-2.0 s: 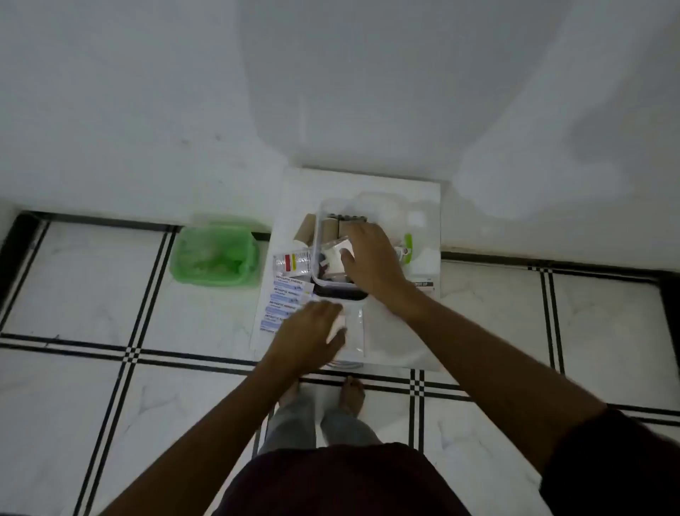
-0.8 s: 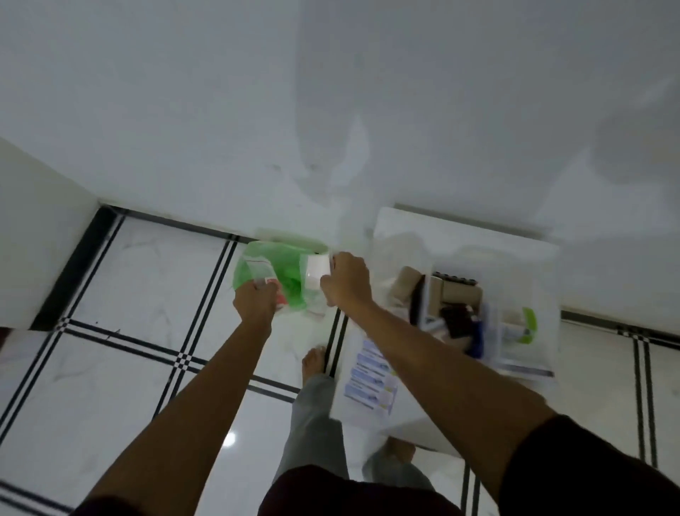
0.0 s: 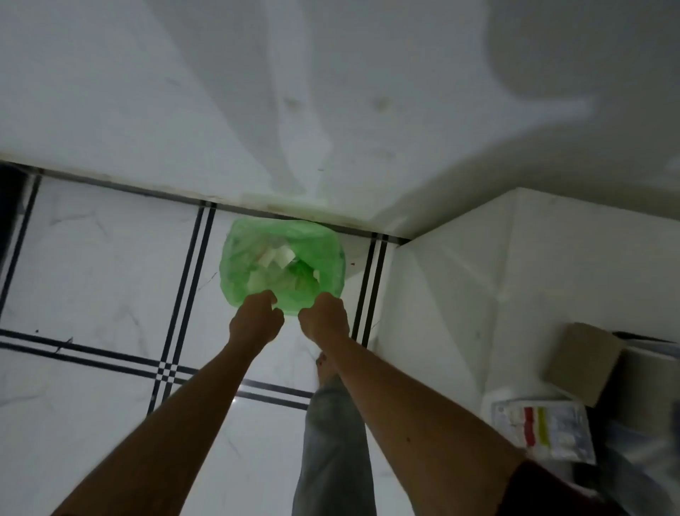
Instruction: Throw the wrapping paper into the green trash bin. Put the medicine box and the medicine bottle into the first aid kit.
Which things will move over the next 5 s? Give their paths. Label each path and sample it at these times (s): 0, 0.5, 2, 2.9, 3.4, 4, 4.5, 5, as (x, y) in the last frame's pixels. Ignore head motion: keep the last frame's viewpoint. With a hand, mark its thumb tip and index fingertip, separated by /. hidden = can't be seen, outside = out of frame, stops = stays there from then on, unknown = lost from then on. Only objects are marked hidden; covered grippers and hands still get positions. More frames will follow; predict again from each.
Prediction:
strip of adhesive bandages: outside outside (540, 505) outside outside outside outside outside
silver pill strip with red and yellow stripes: (543, 430) (543, 430) (543, 430) (543, 430) (543, 430) (543, 430) (543, 430) (569, 447)
left hand: (276, 310)/(274, 300) outside/(493, 504) outside outside outside outside outside (616, 507)/(590, 433)
right hand: (308, 314)/(316, 311) outside outside outside outside outside outside outside

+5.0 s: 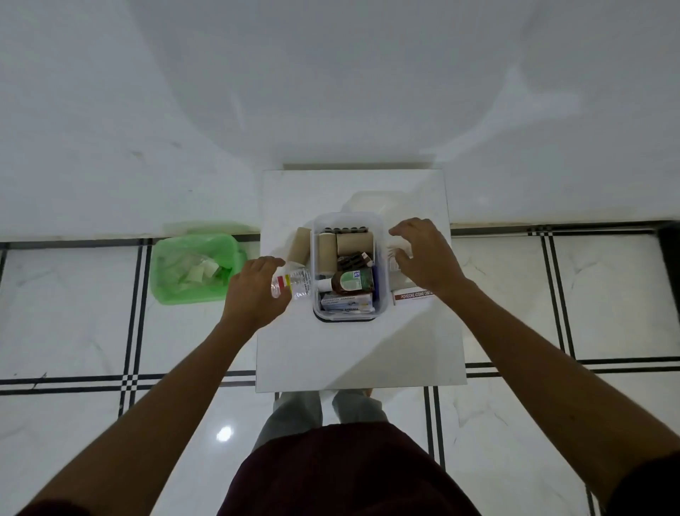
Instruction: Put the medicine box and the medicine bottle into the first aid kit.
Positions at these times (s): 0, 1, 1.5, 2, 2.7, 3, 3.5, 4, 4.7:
silver pill strip with red and yellow stripes: (290, 284) (304, 254) (353, 294) stops
cotton swab jar with green lid: (402, 253) (415, 216) (345, 237) (345, 247) stops
beige bandage roll: (300, 246) (300, 246) (300, 246) (300, 246) (302, 247) (294, 241) (342, 289) (361, 309) (313, 296)
slim white and maroon medicine box: (414, 294) (414, 294) (414, 294) (414, 294) (411, 294) (412, 281) (418, 255) (406, 266) (303, 253)
left hand: (286, 292)/(280, 267) (292, 255)/(296, 259) (332, 293)/(342, 287) (340, 300)/(340, 291) (293, 273)/(304, 226) (301, 264)/(285, 223) (365, 307)/(325, 269) (363, 298)/(345, 287) (267, 253)/(279, 249)
right hand: (403, 252)/(394, 234) (413, 239)/(424, 200) (354, 256)/(346, 222) (356, 259)/(351, 240) (424, 305)/(412, 282) (417, 291)/(413, 275) (409, 254)/(421, 240) (396, 257)/(410, 241) (296, 256)/(313, 241)

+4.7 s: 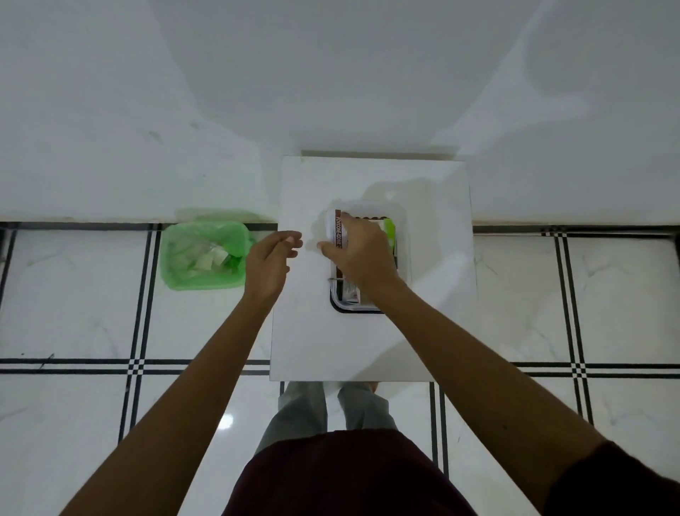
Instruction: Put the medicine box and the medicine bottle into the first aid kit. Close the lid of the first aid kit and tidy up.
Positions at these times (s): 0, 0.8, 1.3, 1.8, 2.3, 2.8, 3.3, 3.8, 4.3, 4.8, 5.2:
slim white and maroon medicine box: (339, 236) (344, 251) (344, 242) (344, 242) (344, 242) hidden hidden hidden hidden hidden hidden
clear plastic first aid box: (362, 256) (362, 256) (370, 258) (345, 249) (349, 260) (360, 262) (362, 264) (364, 259) stops
black lid with first aid label: (356, 310) (356, 310) (356, 310) (398, 252) (394, 224) (362, 256) (366, 259) (369, 254) (369, 251) stops
left hand: (288, 239)/(300, 236) (333, 262)/(331, 237) (335, 274)/(341, 246) (308, 268)/(308, 235) (334, 273)/(332, 247) (331, 246)/(325, 237) (330, 253)/(324, 253) (333, 254)/(332, 273) (334, 254)/(339, 275) (322, 219)/(322, 243) (319, 213)/(335, 239)
right hand: (318, 243)/(335, 229) (341, 266)/(349, 247) (415, 269)/(412, 275) (410, 259)/(418, 261) (360, 245)/(369, 250) (371, 253)/(375, 243) (398, 246)/(402, 239) (400, 243)/(402, 244) (398, 245)/(399, 256) (398, 224)/(400, 240) (396, 198)/(384, 225)

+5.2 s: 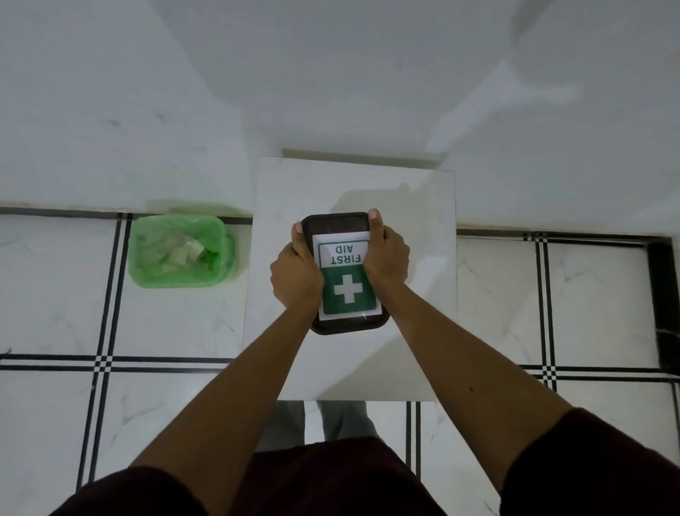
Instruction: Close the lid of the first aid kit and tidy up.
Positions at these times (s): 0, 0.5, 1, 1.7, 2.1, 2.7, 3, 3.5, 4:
clear plastic first aid box: (344, 276) (344, 275) (346, 273) (356, 261) (371, 283) (348, 254) (347, 253) (342, 252) (346, 258)
black lid with first aid label: (344, 272) (344, 272) (346, 270) (356, 259) (373, 282) (349, 252) (347, 249) (343, 249) (349, 258)
left hand: (293, 227)/(311, 254) (293, 216)/(297, 237) (306, 209)/(299, 233) (292, 237)/(299, 250) (341, 325)/(338, 333) (333, 257)/(323, 220) (328, 256)/(317, 217) (330, 257)/(313, 219) (331, 264)/(317, 227)
right hand: (377, 213)/(364, 239) (377, 212)/(373, 232) (378, 213)/(365, 234) (343, 191)/(346, 206) (400, 283)/(444, 291) (380, 241)/(399, 217) (372, 243)/(394, 217) (368, 239)/(389, 213) (364, 264)/(376, 232)

